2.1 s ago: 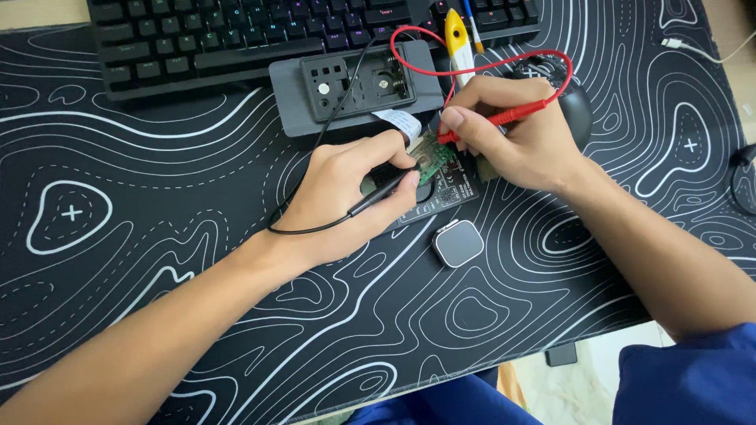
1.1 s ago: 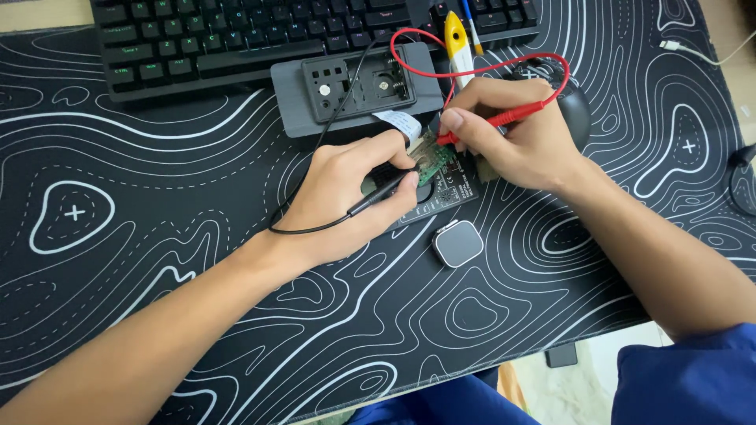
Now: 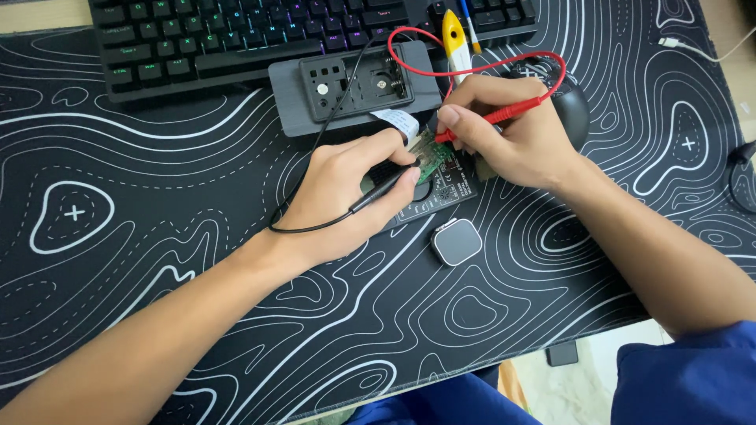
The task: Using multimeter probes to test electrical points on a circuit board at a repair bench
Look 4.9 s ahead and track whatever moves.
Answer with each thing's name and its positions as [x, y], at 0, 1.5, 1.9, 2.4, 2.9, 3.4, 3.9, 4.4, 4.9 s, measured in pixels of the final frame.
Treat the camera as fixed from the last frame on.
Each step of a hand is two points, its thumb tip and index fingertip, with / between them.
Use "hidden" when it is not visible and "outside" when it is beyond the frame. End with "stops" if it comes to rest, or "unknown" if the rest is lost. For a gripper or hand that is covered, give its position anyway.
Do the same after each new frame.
left hand: [414, 173]/[402, 180] [405, 171]/[393, 172] [403, 172]/[389, 174] [404, 170]/[391, 175] [405, 171]/[389, 175] [407, 168]/[395, 173] [408, 168]/[398, 170] [407, 169]/[403, 162] [406, 171]/[397, 171]

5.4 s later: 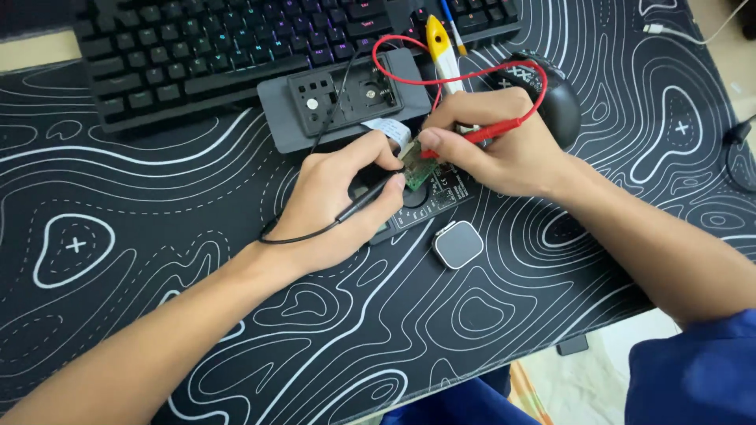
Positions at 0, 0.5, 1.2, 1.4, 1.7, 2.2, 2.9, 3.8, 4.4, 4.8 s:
red multimeter probe: [472, 138] [481, 124] [471, 152] stops
right hand: [423, 135]/[427, 148] [432, 119]/[441, 144] [423, 155]/[427, 163] [423, 156]/[427, 164] [425, 155]/[429, 165] [429, 147]/[433, 161] [425, 149]/[427, 164] stops

